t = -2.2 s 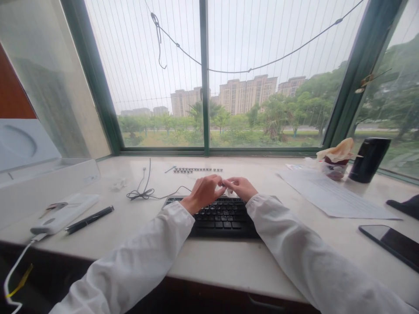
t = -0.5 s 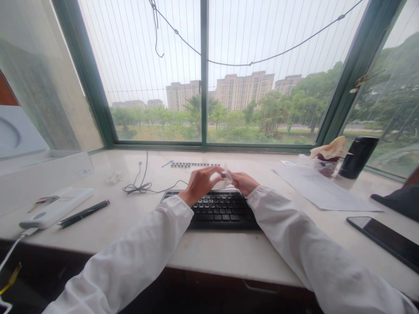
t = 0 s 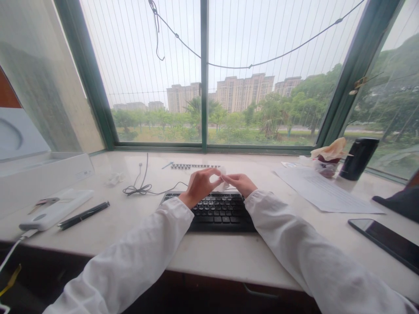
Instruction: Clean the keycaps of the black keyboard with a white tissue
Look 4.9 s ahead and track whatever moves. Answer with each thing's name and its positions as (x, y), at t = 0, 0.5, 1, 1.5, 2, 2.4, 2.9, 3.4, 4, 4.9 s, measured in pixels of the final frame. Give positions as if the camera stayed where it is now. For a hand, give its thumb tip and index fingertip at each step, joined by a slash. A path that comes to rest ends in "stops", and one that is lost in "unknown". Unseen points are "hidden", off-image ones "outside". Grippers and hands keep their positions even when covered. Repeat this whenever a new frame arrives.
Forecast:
white tissue: (223, 179) (223, 175) (223, 184) (224, 170) (221, 169) (227, 175) (224, 176) (222, 177) (221, 184) (228, 175)
left hand: (224, 178)/(221, 177) (225, 177)/(222, 174) (226, 180)/(223, 176) (225, 176)/(221, 175) (225, 173)/(225, 179) (224, 175)/(223, 171) (223, 176)/(220, 178) (220, 175)/(220, 172) (222, 179)/(223, 176) (217, 174)/(219, 166)
right hand: (222, 176)/(219, 180) (224, 171)/(219, 175) (222, 173)/(222, 181) (224, 171)/(221, 175) (224, 172)/(220, 173) (225, 170)/(222, 179) (223, 173)/(222, 181) (224, 173)/(223, 178) (223, 176)/(223, 182) (235, 167)/(236, 174)

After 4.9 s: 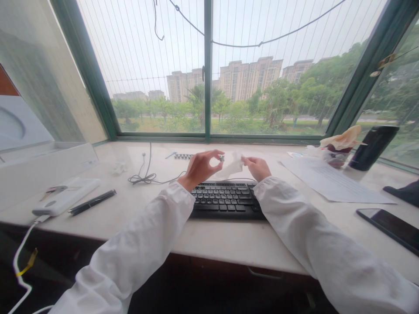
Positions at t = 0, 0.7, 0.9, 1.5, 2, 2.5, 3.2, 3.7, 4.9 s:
white tissue: (233, 165) (240, 170) (242, 171) (247, 176) stops
black keycap: (222, 160) (225, 161) (224, 163) (204, 183) (203, 188) stops
left hand: (222, 163)/(225, 155) (228, 163)/(223, 160) (228, 165)/(224, 161) (205, 184)/(204, 181) (204, 189)/(203, 185) (204, 190)/(202, 185) (202, 188)/(203, 184) stops
right hand: (241, 157)/(241, 164) (229, 161)/(226, 161) (227, 163)/(226, 163) (219, 179)/(217, 177) (215, 184)/(213, 182) (216, 184)/(213, 184) (211, 189)/(205, 190) (205, 188)/(205, 190) (205, 188)/(206, 190)

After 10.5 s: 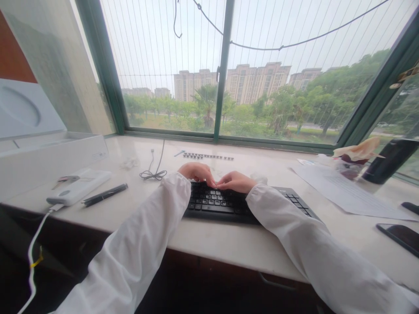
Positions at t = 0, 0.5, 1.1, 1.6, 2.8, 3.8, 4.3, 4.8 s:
white tissue: (259, 179) (259, 179) (259, 179) (259, 179) (258, 175) (245, 173) stops
left hand: (217, 189)/(211, 186) (217, 191)/(213, 187) (213, 190)/(214, 187) (213, 191)/(211, 188) (189, 164)/(188, 161) (203, 157)/(202, 156) (207, 155)/(207, 154) (223, 172)/(224, 170)
right hand: (217, 188)/(216, 188) (215, 188)/(218, 190) (215, 189)/(219, 190) (215, 189)/(219, 190) (257, 173)/(259, 174) (243, 168)/(246, 173) (245, 167)/(246, 171) (245, 164)/(244, 166)

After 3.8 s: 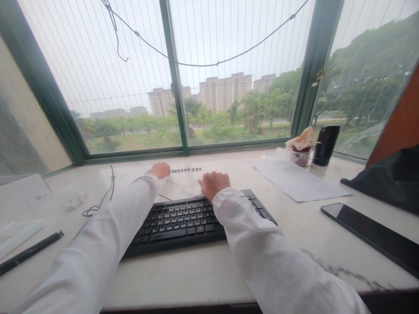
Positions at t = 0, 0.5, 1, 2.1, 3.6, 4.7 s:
white tissue: (197, 187) (197, 185) (196, 185) (183, 195) (181, 195) (175, 196)
left hand: (169, 173)/(170, 172) (171, 172)/(172, 170) (180, 188)/(182, 186) (185, 192)/(186, 190) (185, 188)/(185, 186) (185, 184)/(185, 181)
right hand: (200, 180)/(206, 184) (201, 178)/(206, 182) (200, 175)/(203, 177) (182, 186)/(193, 184) (184, 182)/(191, 183) (182, 180)/(195, 181)

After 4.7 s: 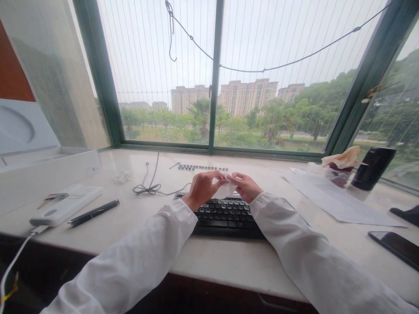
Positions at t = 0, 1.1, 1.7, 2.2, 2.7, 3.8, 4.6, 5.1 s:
white tissue: (225, 189) (225, 193) (226, 193) (225, 190) (242, 185) hidden hidden hidden
right hand: (228, 177)/(235, 180) (227, 182)/(237, 181) (228, 181)/(239, 180) (228, 179)/(241, 179) (242, 178)/(245, 177) (225, 181)/(222, 186) (226, 179)/(224, 179) (224, 181)/(222, 181)

